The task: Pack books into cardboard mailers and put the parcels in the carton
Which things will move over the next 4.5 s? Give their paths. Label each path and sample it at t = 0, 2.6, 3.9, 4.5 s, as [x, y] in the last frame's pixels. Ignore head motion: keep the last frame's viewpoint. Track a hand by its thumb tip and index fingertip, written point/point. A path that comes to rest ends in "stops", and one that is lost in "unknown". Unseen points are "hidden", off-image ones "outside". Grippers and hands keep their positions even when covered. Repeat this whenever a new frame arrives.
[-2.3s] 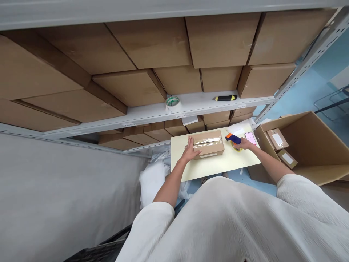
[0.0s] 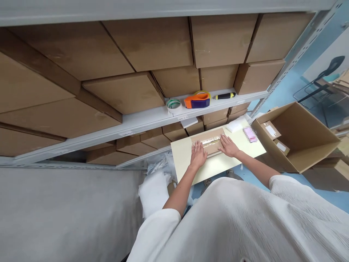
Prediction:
strip of white shipping labels: [234, 126] [243, 117] [239, 121] [239, 121]
left hand: [207, 152]/[203, 141] [243, 122]/[240, 119] [231, 125]/[228, 122] [229, 126]/[226, 123]

